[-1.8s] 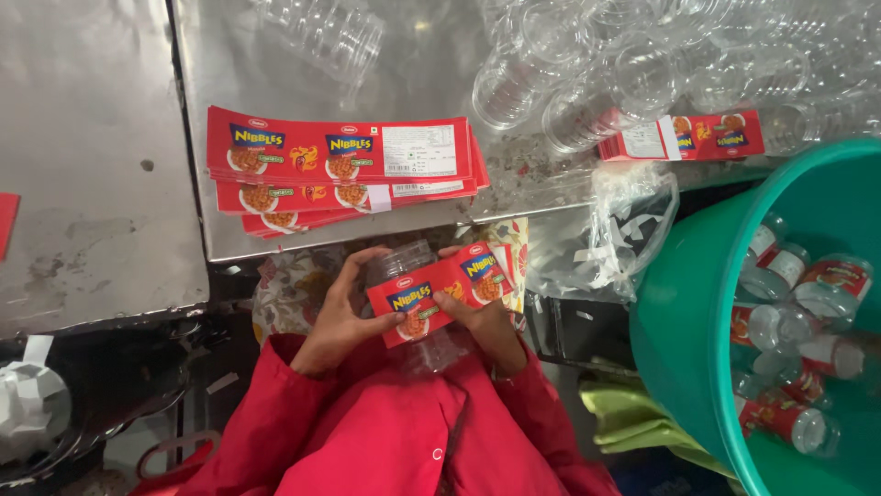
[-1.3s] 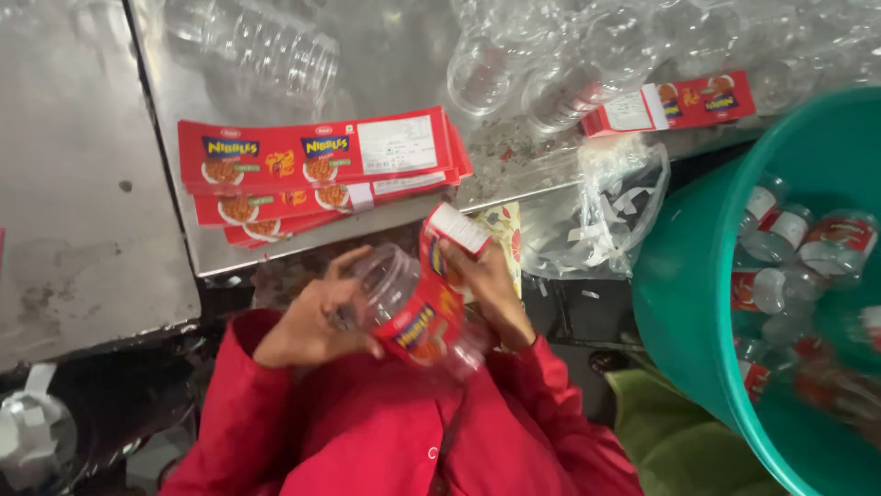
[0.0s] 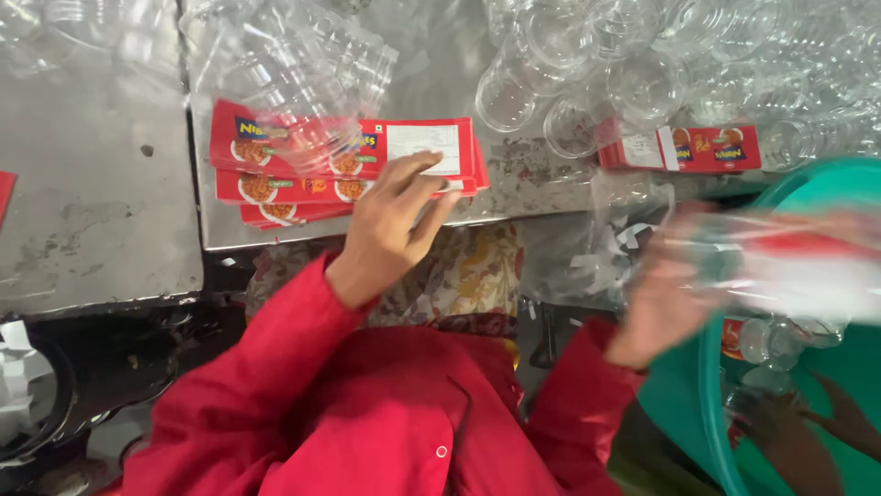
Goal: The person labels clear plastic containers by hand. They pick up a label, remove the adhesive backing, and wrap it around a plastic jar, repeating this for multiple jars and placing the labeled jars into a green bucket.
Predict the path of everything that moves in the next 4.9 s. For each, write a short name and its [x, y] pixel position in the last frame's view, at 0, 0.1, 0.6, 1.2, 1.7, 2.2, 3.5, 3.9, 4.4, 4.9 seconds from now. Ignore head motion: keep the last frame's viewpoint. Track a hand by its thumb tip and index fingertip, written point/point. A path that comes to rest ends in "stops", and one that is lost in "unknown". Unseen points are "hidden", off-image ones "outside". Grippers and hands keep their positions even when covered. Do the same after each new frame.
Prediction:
clear plastic jar: [785, 265] [868, 306] hidden hidden hidden hidden hidden hidden hidden hidden
red Nibbles label: [805, 269] [880, 306] hidden hidden hidden hidden hidden hidden hidden hidden
clear plastic jar: [286, 94] [286, 94] [286, 94] [286, 94] [286, 94] [286, 94] [286, 94] [286, 94] [286, 94] [407, 278]
red Nibbles label: [344, 145] [344, 145] [379, 138] [411, 306] [447, 293] [305, 257] [379, 298] [395, 290] [472, 278] [542, 285]
left hand: [449, 199]/[439, 185] [469, 189]/[461, 164] [460, 132]/[454, 129] [424, 289]/[423, 283] [436, 303]/[441, 296] [215, 259]/[196, 262] [432, 318]/[434, 306] [447, 306]/[452, 299] [398, 251]/[378, 221] [400, 303]/[356, 228]
right hand: [750, 266]/[716, 220] [810, 303]/[798, 244] [452, 227]/[475, 181] [436, 278]/[437, 268] [503, 257]/[482, 263] [438, 310]/[435, 298] [630, 255]/[614, 261] [583, 263]/[574, 262] [502, 308]/[476, 267] [544, 292]/[542, 234]

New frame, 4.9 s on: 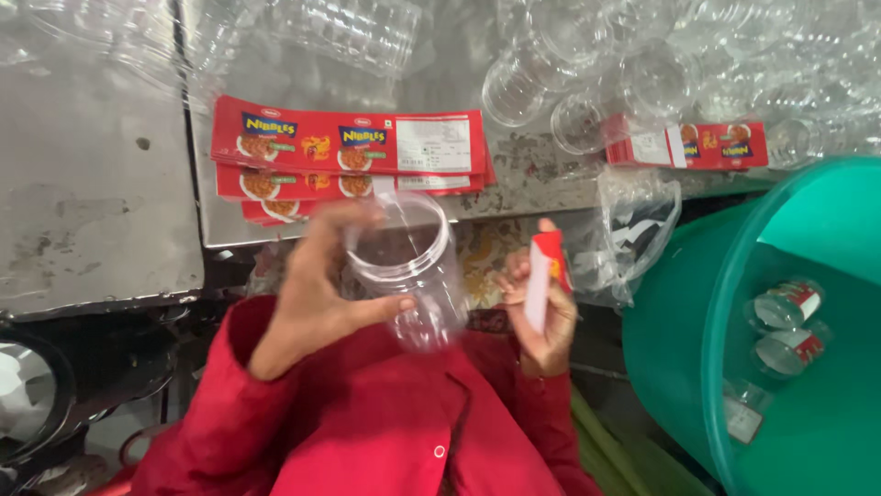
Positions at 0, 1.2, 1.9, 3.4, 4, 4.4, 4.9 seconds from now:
clear plastic jar: [409, 271] [452, 319] [439, 241] hidden hidden hidden hidden
red Nibbles label: [546, 276] [473, 301] [437, 241] hidden hidden hidden hidden
red Nibbles label: [347, 139] [347, 139] [347, 139] [441, 297] [433, 292] [444, 257] [346, 272]
left hand: [401, 294]/[357, 218] [420, 357]/[392, 333] [378, 254]/[392, 276] [422, 282]/[423, 274] [431, 294]/[432, 282] [409, 287]/[411, 281] [388, 293]/[386, 270]
right hand: [548, 283]/[547, 224] [470, 237]/[468, 217] [446, 281]/[447, 268] [451, 283]/[456, 270] [471, 256]/[451, 260] [511, 261]/[490, 259] [418, 301]/[422, 293]

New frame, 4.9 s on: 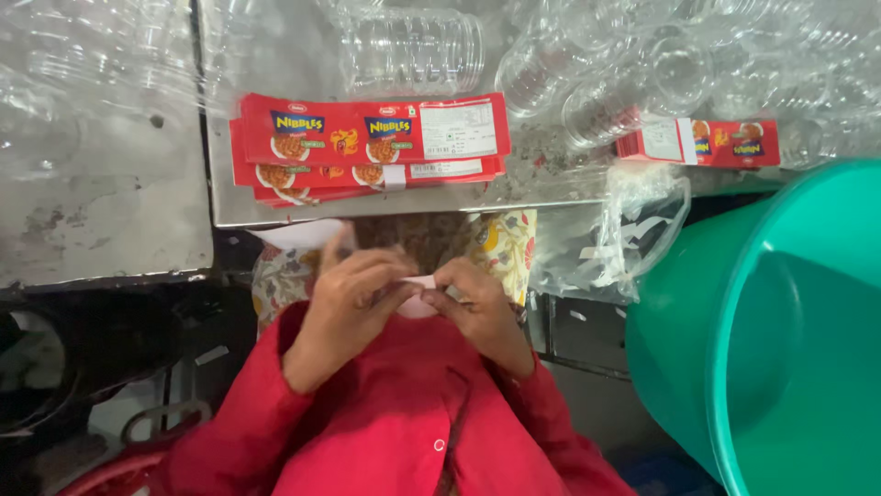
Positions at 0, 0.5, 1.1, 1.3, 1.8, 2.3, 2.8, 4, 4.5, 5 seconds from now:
clear plastic jar: [410, 52] [410, 52] [410, 52] [410, 52] [410, 52] [410, 52] [424, 40] [425, 295] [433, 306] [425, 240]
red Nibbles label: [358, 262] [350, 269] [359, 266] [338, 263] [386, 281] [407, 263] [515, 288] [446, 285] [450, 292] [426, 240]
left hand: [401, 283]/[402, 260] [436, 284]/[436, 272] [425, 285]/[428, 279] [412, 294]/[422, 284] [436, 307]/[440, 296] [474, 285]/[484, 280] [432, 100]/[471, 17] [410, 313]/[390, 238] [390, 344]/[369, 315] [392, 270]/[364, 272]
right hand: [428, 294]/[433, 286] [441, 275]/[442, 265] [437, 285]/[434, 263] [429, 298]/[427, 267] [638, 237]/[632, 235] [546, 272]/[484, 282] [516, 296]/[497, 265] [436, 291]/[454, 248] [448, 237]/[447, 221] [457, 286]/[494, 272]

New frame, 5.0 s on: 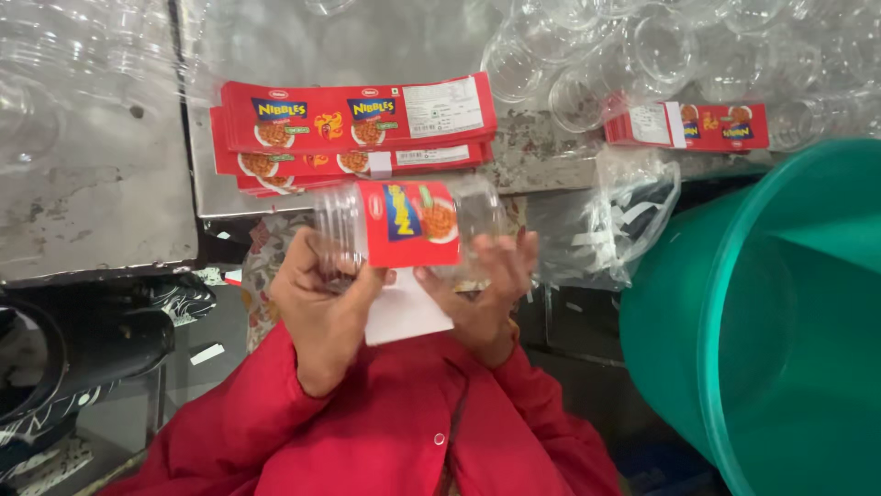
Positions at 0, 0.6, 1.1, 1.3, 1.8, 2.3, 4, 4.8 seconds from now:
clear plastic jar: [410, 225] [428, 216] [871, 267] [813, 329] stops
red Nibbles label: [412, 225] [419, 220] outside [803, 328] stops
red Nibbles label: hidden hidden [451, 282] [470, 322] [401, 302] [399, 279] [374, 254] [523, 258]
left hand: [379, 257]/[351, 260] [383, 246]/[356, 212] [431, 271]/[441, 247] [461, 287]/[477, 253] [415, 293]/[411, 283] [430, 297]/[433, 283] [478, 293]/[485, 285] [156, 120]/[150, 100]
right hand: [446, 271]/[482, 254] [450, 259]/[513, 182] [775, 307]/[858, 307] [467, 302]/[467, 277] [428, 280]/[419, 258] [485, 242]/[477, 239] [535, 267]/[461, 301] [531, 252]/[533, 208]

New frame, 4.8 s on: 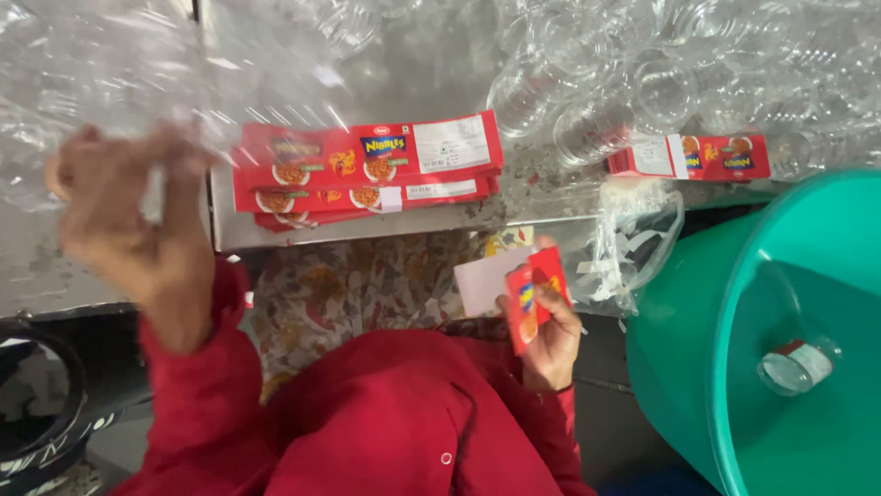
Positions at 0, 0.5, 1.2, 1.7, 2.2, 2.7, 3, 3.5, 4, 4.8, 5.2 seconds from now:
clear plastic jar: [234, 103] [423, 311] [436, 308] [453, 246] [433, 250] [790, 285] [736, 435] stops
red Nibbles label: [520, 289] [450, 317] [457, 291] [450, 245] [442, 250] [824, 299] [735, 435] stops
red Nibbles label: [369, 149] [369, 149] [369, 149] [369, 149] [369, 149] [369, 149] [377, 145] [418, 231] [420, 311] [426, 307] [446, 319]
left hand: [187, 157]/[184, 140] [401, 293]/[410, 253] [402, 328]/[389, 308] [428, 283]/[393, 283] [417, 284]/[393, 282] [460, 156]/[457, 143] [490, 172]/[485, 152] [459, 257]/[458, 241] [439, 306]/[439, 294] [442, 305]/[443, 289] [469, 337]/[474, 318]
right hand: [535, 279]/[538, 236] [445, 319]/[459, 273] [469, 277]/[463, 266] [473, 287]/[551, 286] [472, 257]/[518, 221] [747, 287]/[727, 232] [621, 233]/[599, 211] [492, 258]/[502, 241] [447, 299]/[444, 278] [458, 283]/[457, 279] [627, 242]/[614, 236]

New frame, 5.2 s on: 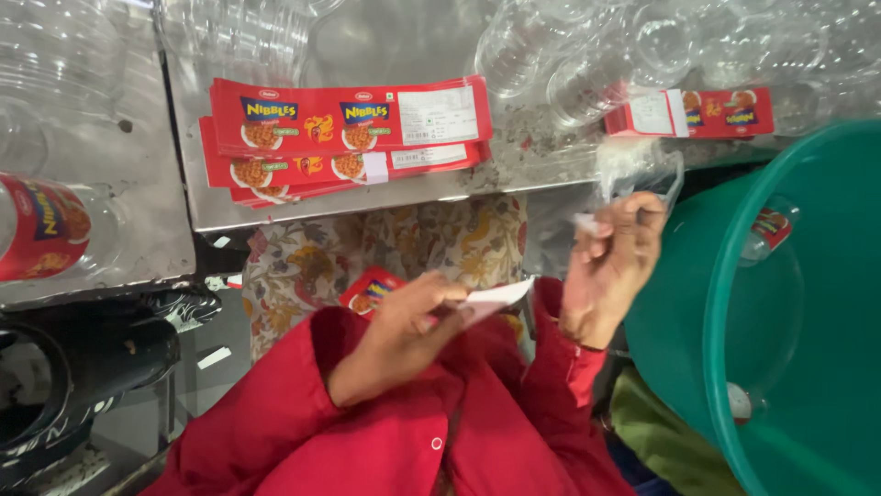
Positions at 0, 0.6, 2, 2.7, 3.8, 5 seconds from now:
red Nibbles label: [440, 298] [350, 248] [386, 286] [503, 284] [455, 286] [431, 233]
clear plastic jar: [241, 41] [241, 41] [241, 41] [235, 29] [431, 300] [432, 232]
left hand: [464, 314]/[469, 294] [371, 279]/[361, 247] [430, 297]/[429, 288] [258, 79]/[317, 11] [421, 322]/[409, 241] [368, 248]/[385, 266]
right hand: [626, 209]/[613, 203] [433, 287]/[439, 268] [614, 206]/[623, 202] [499, 293]/[485, 250] [444, 294]/[454, 248] [415, 327]/[424, 275]

